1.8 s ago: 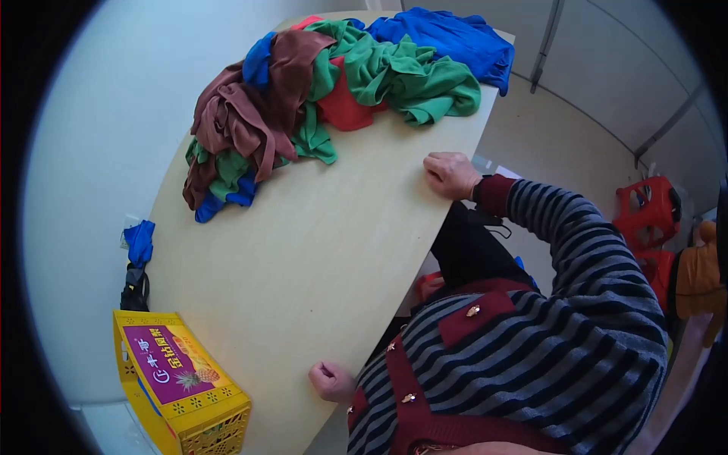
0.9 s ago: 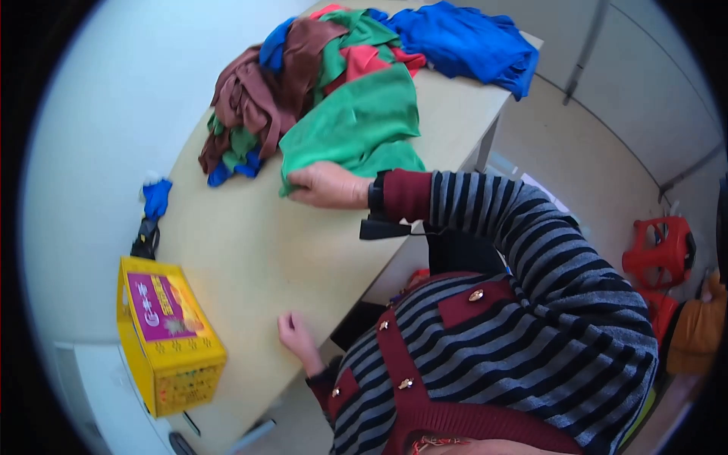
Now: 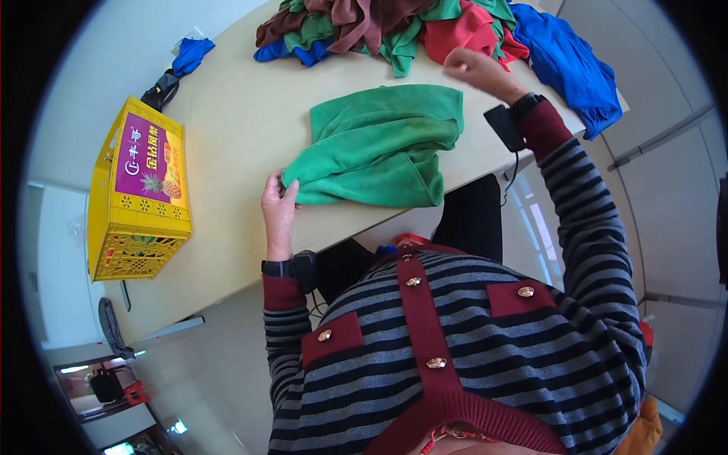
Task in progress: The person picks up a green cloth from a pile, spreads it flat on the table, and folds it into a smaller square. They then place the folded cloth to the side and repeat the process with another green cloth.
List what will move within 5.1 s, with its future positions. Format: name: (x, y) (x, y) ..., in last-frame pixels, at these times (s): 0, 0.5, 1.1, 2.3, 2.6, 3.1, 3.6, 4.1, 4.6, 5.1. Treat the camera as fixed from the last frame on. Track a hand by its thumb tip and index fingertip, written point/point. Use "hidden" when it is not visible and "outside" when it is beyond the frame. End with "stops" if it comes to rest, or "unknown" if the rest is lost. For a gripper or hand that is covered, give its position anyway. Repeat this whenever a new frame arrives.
green cloth: (375, 148) (367, 154) (365, 164) (332, 171) (332, 167) (327, 170) (328, 169) (319, 168) (339, 143) (288, 81)
green cloth: hidden (442, 94) (494, 92) stops
left hand: (296, 183)/(290, 172) (298, 197)/(290, 178) (277, 186)/(276, 182) (334, 193)/(329, 179) (344, 188)/(335, 169) (345, 193)/(338, 185) (354, 152)/(345, 148) (350, 152)/(339, 150) (270, 200)/(262, 192) (159, 128)/(139, 125)
right hand: (440, 77)/(441, 67) (444, 72)/(441, 65) (428, 115)/(421, 96) (398, 183)/(383, 153) (394, 168)/(388, 155) (372, 131)/(373, 124) (356, 143)/(355, 146) (358, 157)/(358, 150) (402, 79)/(392, 73) outside

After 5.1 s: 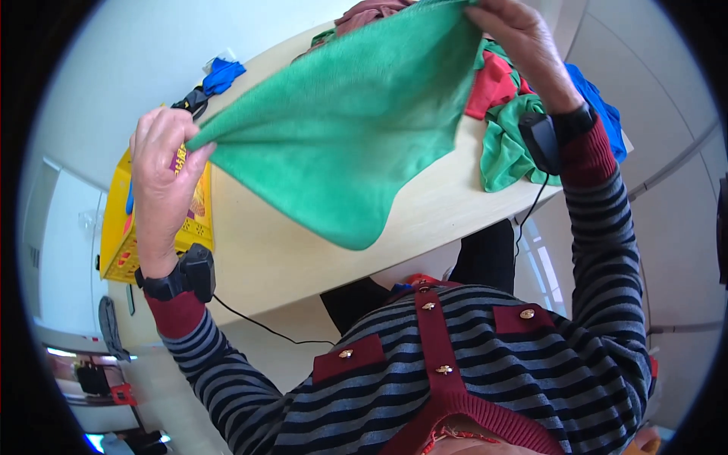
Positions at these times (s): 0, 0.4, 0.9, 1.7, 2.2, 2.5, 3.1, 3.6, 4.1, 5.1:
green cloth: (347, 131) (363, 120) (346, 150) (347, 186) (340, 200) (335, 201) (324, 200) (320, 212) (313, 155) (323, 135)
left hand: (210, 149)/(192, 141) (214, 182)/(198, 174) (220, 141)/(214, 138) (281, 258)/(280, 251) (266, 260)/(266, 249) (355, 262)/(350, 249) (264, 238)/(262, 238) (237, 241)/(241, 248) (177, 194)/(186, 187) (230, 193)/(229, 187)
right hand: (474, 9)/(466, 7) (494, 19)/(483, 10) (432, 45)/(425, 41) (422, 213)/(415, 209) (395, 255)/(393, 250) (372, 258)/(364, 251) (409, 181)/(402, 176) (398, 172)/(394, 170) (443, 67)/(436, 63) (437, 109)/(436, 101)

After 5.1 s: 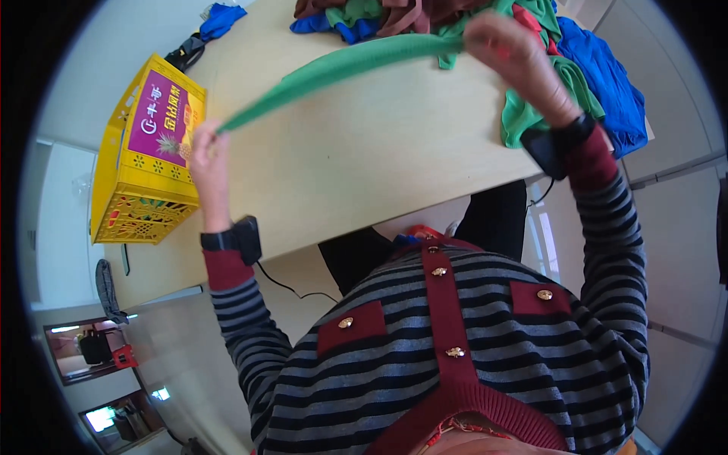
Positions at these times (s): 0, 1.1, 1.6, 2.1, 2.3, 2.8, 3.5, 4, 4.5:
green cloth: (336, 68) (368, 143) stops
left hand: (227, 131)/(225, 126) (282, 231)/(279, 224) (279, 228)/(275, 222) (276, 214)/(273, 217) (288, 193)/(287, 191) (348, 163)/(334, 140) (327, 189)/(303, 172) (343, 148)/(329, 127) (321, 150)/(298, 136)
right hand: (473, 49)/(472, 41) (478, 177)/(468, 153) (477, 172)/(468, 148) (474, 159)/(466, 137) (439, 150)/(433, 125) (389, 152)/(390, 123) (441, 138)/(442, 111) (347, 138)/(346, 114) (416, 98)/(417, 79)

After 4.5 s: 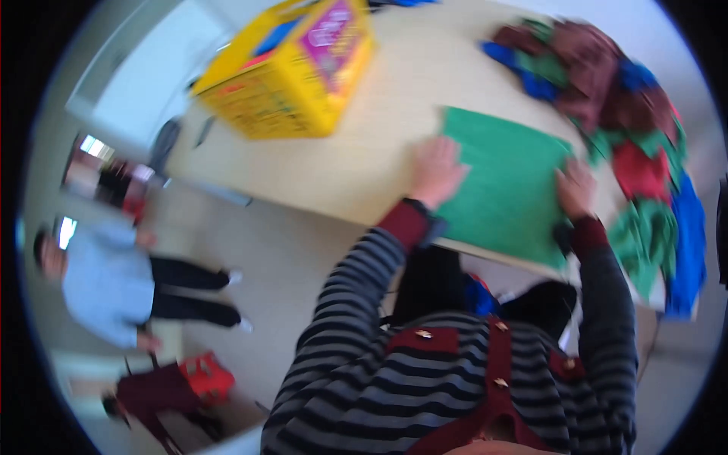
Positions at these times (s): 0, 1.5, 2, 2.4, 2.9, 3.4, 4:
green cloth: (503, 184) (503, 184) (503, 184) (503, 184) (498, 218) (498, 182) (509, 185)
left hand: (459, 166)/(445, 141) (458, 141)/(444, 122) (443, 200)/(436, 166) (422, 246)/(435, 219) (405, 244)/(412, 235) (436, 151)/(433, 151) (438, 180)/(424, 164)
right hand: (552, 173)/(560, 157) (565, 163)/(571, 146) (532, 231)/(546, 196) (528, 275)/(534, 236) (551, 283)/(548, 265) (555, 170)/(563, 175) (576, 206)/(581, 198)

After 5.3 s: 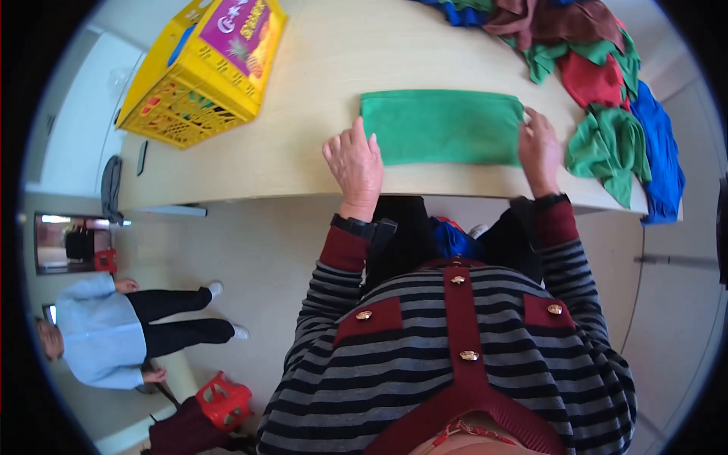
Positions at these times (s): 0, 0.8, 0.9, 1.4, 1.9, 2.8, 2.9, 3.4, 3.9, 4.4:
left hand: (377, 137)/(366, 119) (400, 138)/(383, 110) (394, 136)/(377, 110) (415, 126)/(408, 99) (401, 125)/(391, 97) (370, 158)/(373, 138) (372, 159)/(373, 139) (470, 150)/(474, 128) (372, 154)/(375, 134) (355, 171)/(361, 150)
right hand: (519, 125)/(522, 108) (487, 125)/(498, 101) (496, 122)/(507, 100) (422, 130)/(429, 102) (476, 114)/(485, 93) (493, 156)/(486, 129) (504, 155)/(496, 130) (511, 160)/(506, 141) (524, 163)/(517, 139) (544, 163)/(542, 143)

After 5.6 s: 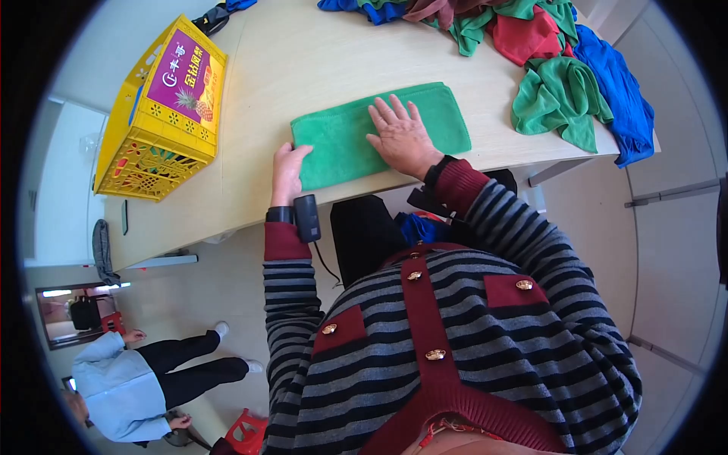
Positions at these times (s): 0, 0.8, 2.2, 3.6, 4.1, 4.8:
green cloth: (375, 133) (373, 127) (390, 128) stops
left hand: (307, 147)/(306, 145) (344, 99)/(344, 101) (375, 143)/(364, 115) (394, 138)/(379, 111) (396, 145)/(378, 118) (387, 150)/(373, 124)

